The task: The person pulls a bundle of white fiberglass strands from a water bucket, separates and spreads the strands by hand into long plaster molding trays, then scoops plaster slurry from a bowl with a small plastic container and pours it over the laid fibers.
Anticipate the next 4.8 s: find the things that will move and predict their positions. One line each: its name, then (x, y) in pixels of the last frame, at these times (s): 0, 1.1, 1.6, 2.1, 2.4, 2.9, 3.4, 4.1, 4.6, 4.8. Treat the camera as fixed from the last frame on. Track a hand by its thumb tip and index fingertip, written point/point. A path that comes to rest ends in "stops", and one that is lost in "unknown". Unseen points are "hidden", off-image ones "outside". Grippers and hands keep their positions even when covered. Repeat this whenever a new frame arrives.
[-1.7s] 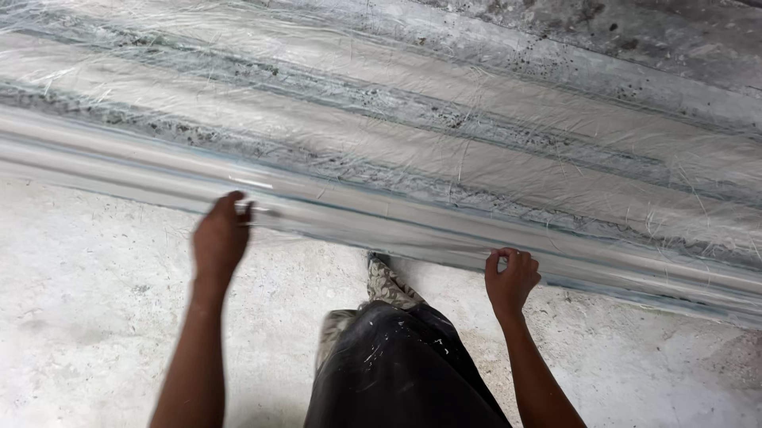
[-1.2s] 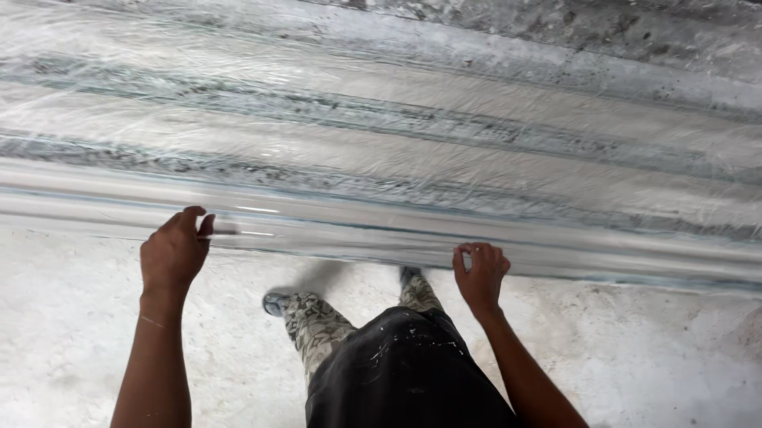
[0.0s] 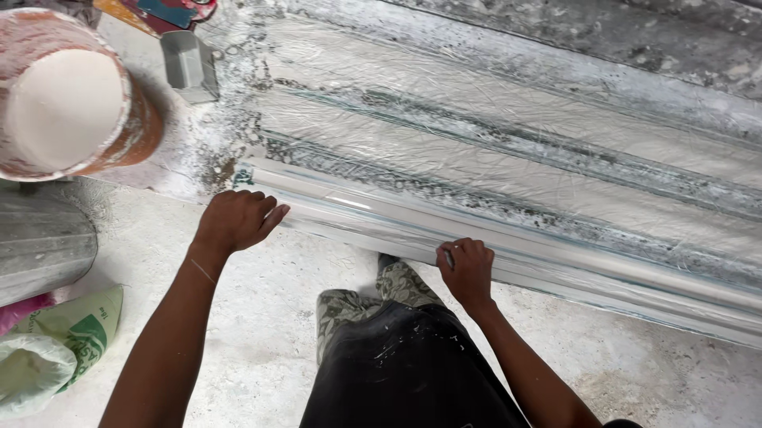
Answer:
bundle of white fiberglass strands: (357, 228) (262, 193) hidden hidden hidden hidden hidden hidden hidden hidden
left hand: (285, 210)/(269, 214) (236, 196)/(244, 183) (346, 281)/(364, 277) outside outside outside unknown
right hand: (439, 253)/(443, 250) (275, 212)/(272, 201) (368, 344)/(375, 330) outside outside outside outside outside outside outside

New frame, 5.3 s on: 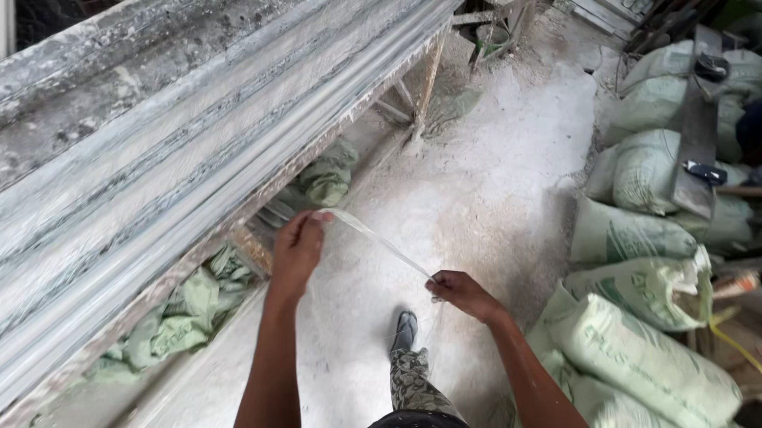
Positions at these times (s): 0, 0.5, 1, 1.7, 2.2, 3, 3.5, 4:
bundle of white fiberglass strands: (379, 241) (390, 137) (420, 70) (372, 44) (363, 69) (372, 78) (371, 90) (318, 130)
left hand: (317, 219)/(330, 218) (373, 179)/(358, 140) (395, 41)/(402, 52) (290, 52)/(296, 60) (274, 98)/(281, 104) (286, 132)/(285, 140) (294, 149)/(291, 152) (300, 141)/(295, 144)
right hand: (428, 284)/(428, 289) (408, 135)/(407, 140) (446, 90)/(447, 91) (458, 16)/(457, 12) (438, 35)/(436, 34) (435, 37)/(434, 36) (425, 38)/(423, 36) (325, 125)/(325, 124)

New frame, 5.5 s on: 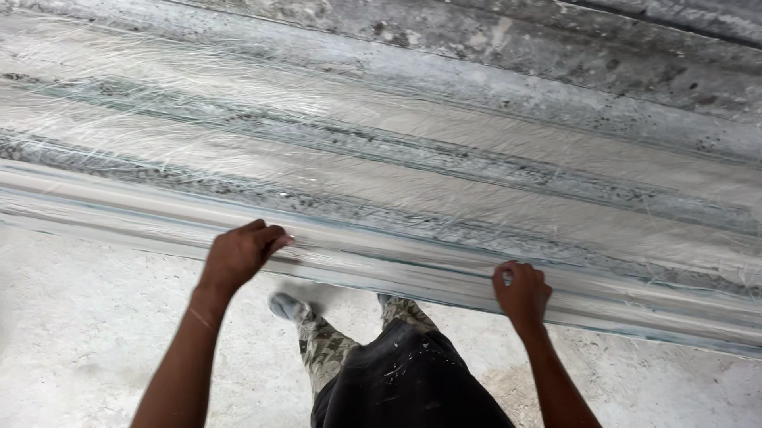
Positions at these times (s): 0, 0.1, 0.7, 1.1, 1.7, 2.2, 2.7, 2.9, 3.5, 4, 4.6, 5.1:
bundle of white fiberglass strands: (393, 258) (374, 256) (239, 229) (175, 209) (87, 193) (12, 175) hidden hidden hidden hidden hidden hidden
left hand: (290, 239)/(281, 235) (249, 234)/(241, 230) (133, 202)/(124, 208) (45, 178)/(27, 180) (10, 170)/outside outside outside outside outside outside outside outside
right hand: (495, 272)/(501, 272) (499, 271)/(504, 274) (342, 243)/(349, 242) (301, 231)/(309, 231) (169, 215)/(163, 206) (64, 198)/(40, 184) (10, 172)/outside (36, 163)/(19, 147) outside outside (15, 139)/(15, 131) (156, 155)/(160, 148)

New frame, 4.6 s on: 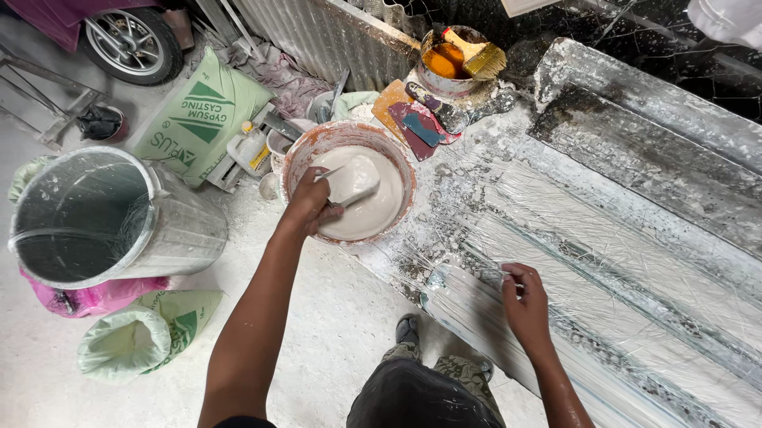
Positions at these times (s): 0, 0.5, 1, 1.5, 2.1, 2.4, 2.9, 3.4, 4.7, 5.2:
small gray plastic scoop container: (351, 182) (435, 161) (517, 178) (506, 178) (560, 207) (636, 247) outside outside outside outside
left hand: (327, 185)/(331, 171) (404, 168)/(410, 148) (498, 173)/(497, 166) (497, 172)/(495, 160) (553, 203)/(553, 187) (628, 243)/(629, 225) outside outside outside outside
right hand: (507, 277)/(503, 267) (590, 324)/(584, 313) (683, 424)/(679, 412) (655, 407)/(651, 396) outside outside outside outside outside outside

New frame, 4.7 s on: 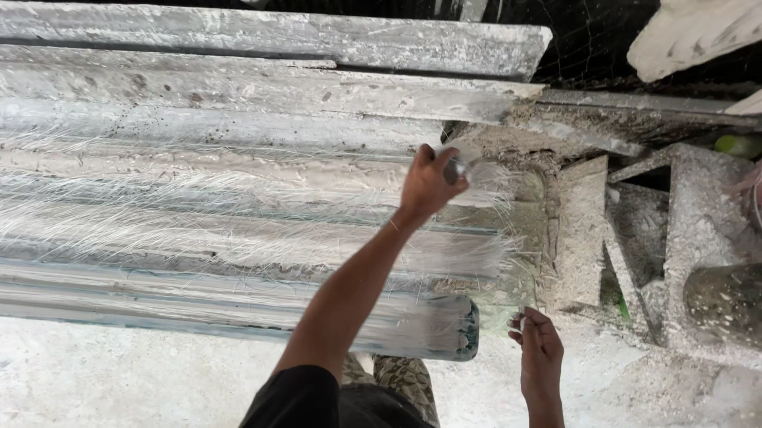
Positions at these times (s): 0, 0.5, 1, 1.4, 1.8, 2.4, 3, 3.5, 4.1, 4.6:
small gray plastic scoop container: (455, 169) (349, 153) (37, 175) outside outside outside outside outside outside outside
left hand: (469, 181)/(457, 148) (361, 165)/(340, 143) (21, 190)/(43, 179) outside outside outside outside outside outside outside
right hand: (528, 322)/(524, 311) (477, 286)/(475, 275) (229, 227)/(231, 221) (27, 218)/(32, 215) outside outside outside outside outside outside

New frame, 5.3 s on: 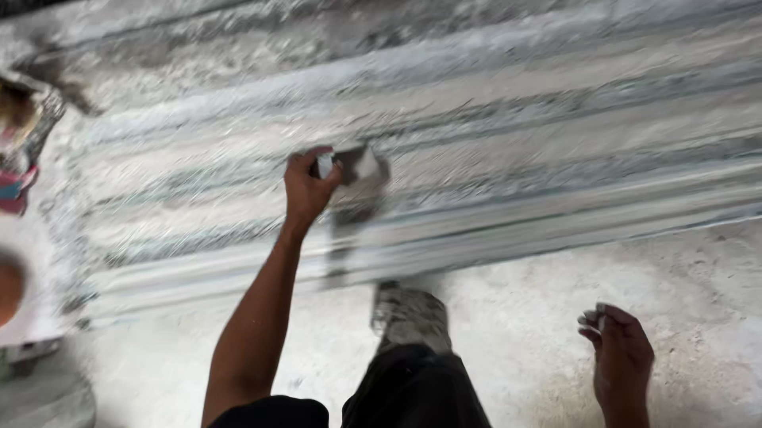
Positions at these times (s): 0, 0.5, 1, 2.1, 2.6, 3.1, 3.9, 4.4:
small gray plastic scoop container: (348, 165) (600, 114) outside outside outside (598, 127) (201, 207) outside
left hand: (340, 165)/(329, 150) (592, 121)/(586, 100) outside outside outside (606, 137)/(580, 116) (233, 208)/(194, 201) outside
right hand: (607, 318)/(601, 307) outside outside outside outside (657, 145)/(643, 140) (304, 190)/(297, 191) (221, 236)/(216, 232)

